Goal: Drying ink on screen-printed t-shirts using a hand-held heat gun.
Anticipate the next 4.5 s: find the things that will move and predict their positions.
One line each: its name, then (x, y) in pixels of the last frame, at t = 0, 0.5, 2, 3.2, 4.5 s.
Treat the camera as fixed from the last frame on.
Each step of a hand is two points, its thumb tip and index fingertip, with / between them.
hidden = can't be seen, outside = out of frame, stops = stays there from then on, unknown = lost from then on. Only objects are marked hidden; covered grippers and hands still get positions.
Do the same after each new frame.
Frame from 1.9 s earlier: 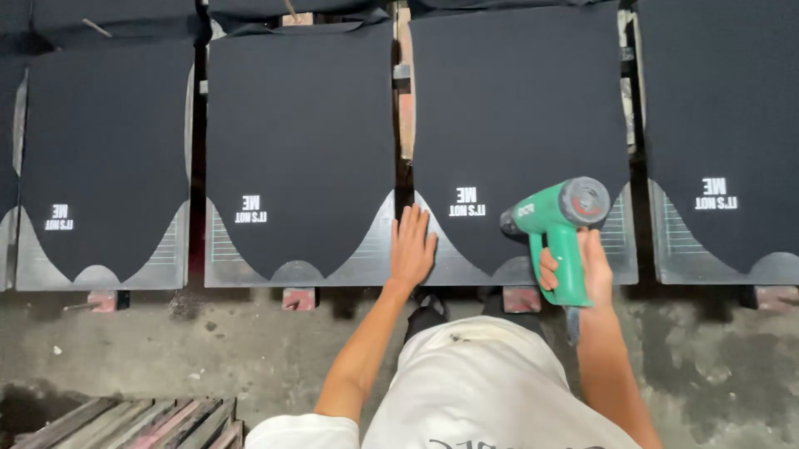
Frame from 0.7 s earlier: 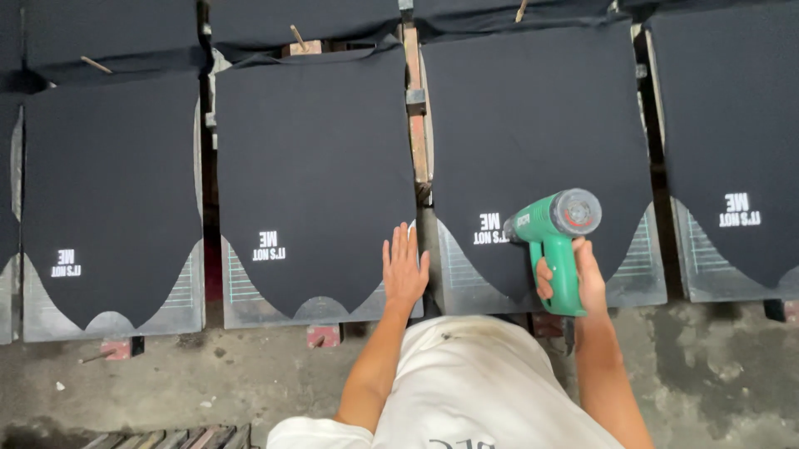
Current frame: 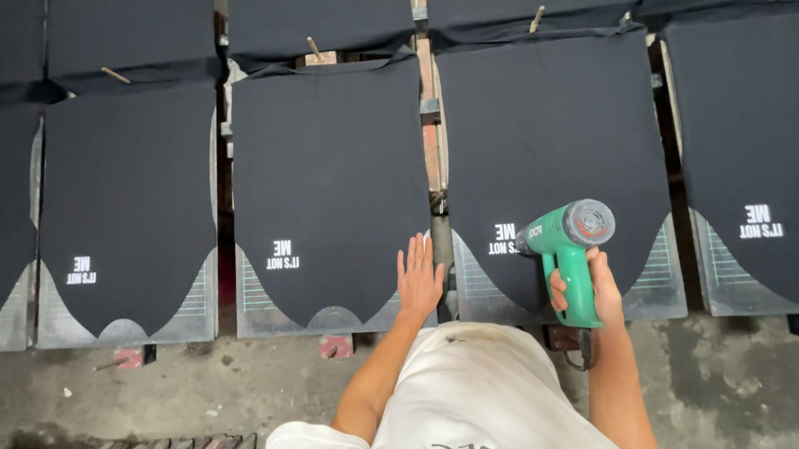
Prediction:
green heat gun: (567, 246) (576, 248) (572, 252) (563, 250) (548, 247)
right hand: (602, 257)/(574, 249) (612, 263)/(587, 242) (607, 265)/(573, 265) (605, 264)/(570, 233) (583, 263)/(559, 233)

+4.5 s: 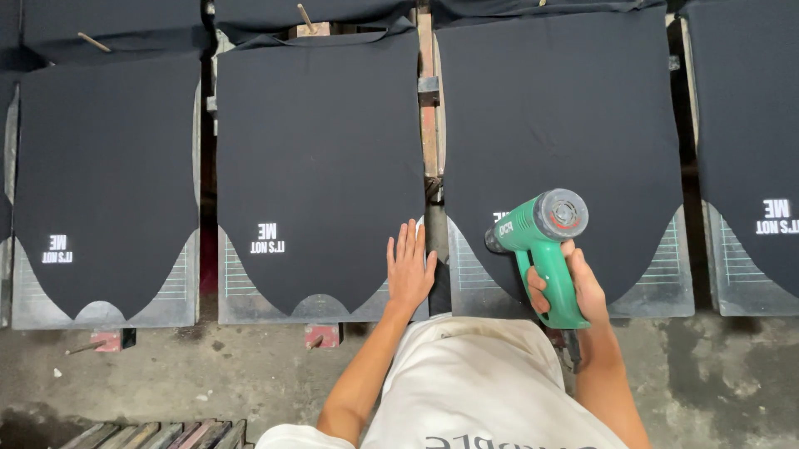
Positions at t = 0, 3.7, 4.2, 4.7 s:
green heat gun: (541, 239) (579, 234) (586, 242) (576, 223)
right hand: (576, 257)/(553, 226) (621, 249)/(575, 243) (632, 257)/(580, 276) (616, 235)/(575, 250)

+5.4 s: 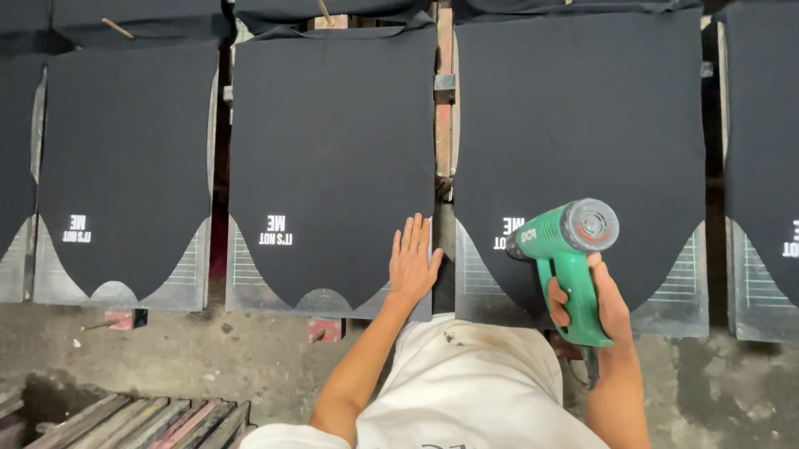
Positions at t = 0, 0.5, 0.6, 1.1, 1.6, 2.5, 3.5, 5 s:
green heat gun: (566, 248) (560, 217) (560, 213) (572, 227) (582, 226) (578, 218) (596, 235) (553, 238)
right hand: (604, 263)/(557, 270) (607, 229)/(568, 198) (609, 227)/(569, 194) (622, 242)/(581, 210) (627, 244)/(587, 216) (621, 234)/(587, 202) (641, 256)/(601, 228) (593, 255)/(559, 221)

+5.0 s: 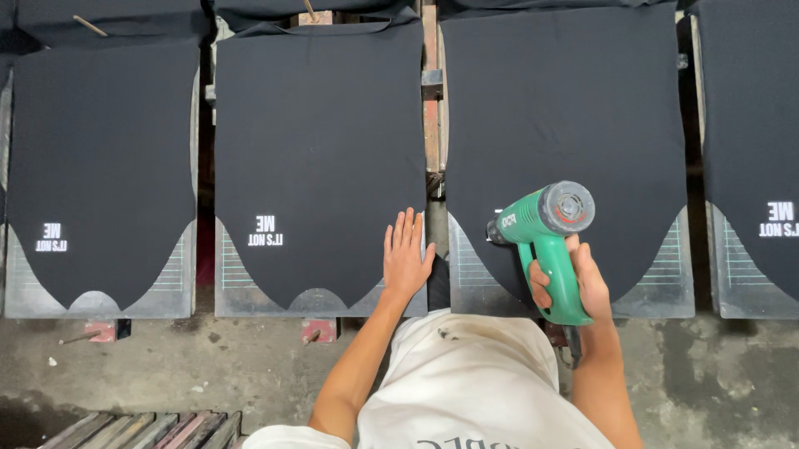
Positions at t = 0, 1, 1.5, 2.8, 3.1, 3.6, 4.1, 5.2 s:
green heat gun: (546, 232) (546, 234) (554, 227) (552, 236) (545, 232) (553, 227) (566, 232) (584, 232)
right hand: (585, 248)/(551, 215) (583, 254)/(553, 226) (592, 244)/(561, 215) (590, 257)/(562, 224) (583, 251)/(556, 219) (591, 246)/(561, 214) (606, 252)/(578, 219) (628, 254)/(592, 223)

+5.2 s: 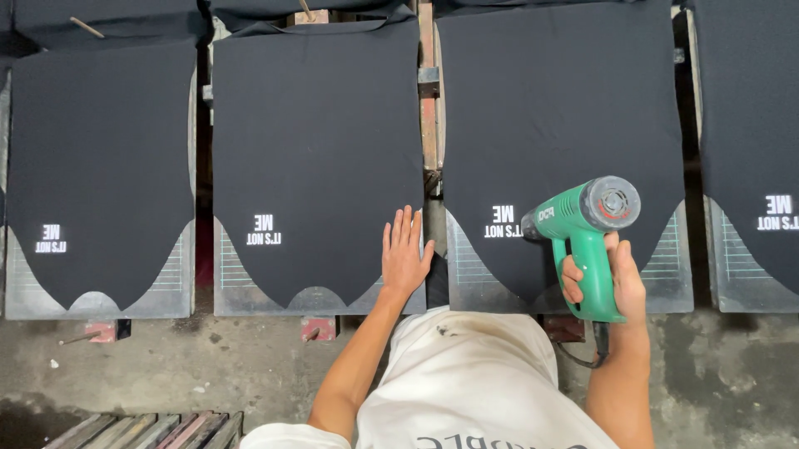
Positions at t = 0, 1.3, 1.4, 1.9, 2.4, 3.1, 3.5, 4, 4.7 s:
green heat gun: (583, 227) (585, 234) (586, 232) (581, 224) (578, 229) (555, 233) (543, 231) (538, 231) (543, 221)
right hand: (626, 248)/(591, 218) (626, 255)/(597, 225) (627, 253)/(597, 225) (624, 244)/(592, 213) (623, 249)/(591, 221) (593, 253)/(568, 222) (579, 251)/(554, 220) (574, 251)/(548, 221) (579, 239)/(554, 211)

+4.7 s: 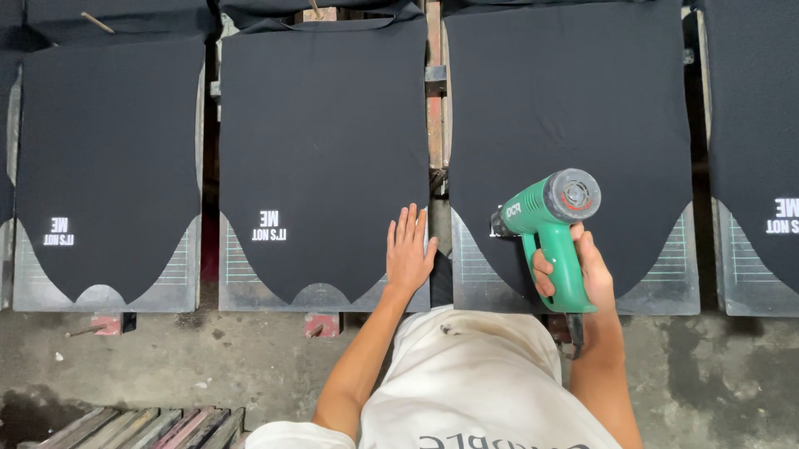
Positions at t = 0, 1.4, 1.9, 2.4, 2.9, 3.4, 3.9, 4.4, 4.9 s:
green heat gun: (549, 221) (565, 234) (574, 223) (583, 217) (574, 205) (572, 199) (566, 195) (561, 201) (567, 211)
right hand: (586, 239)/(561, 211) (602, 253)/(578, 220) (615, 242)/(586, 213) (628, 233)/(596, 214) (618, 219)/(590, 218) (613, 213)/(582, 200) (604, 208)/(576, 194) (600, 213)/(565, 209) (606, 226)/(575, 214)

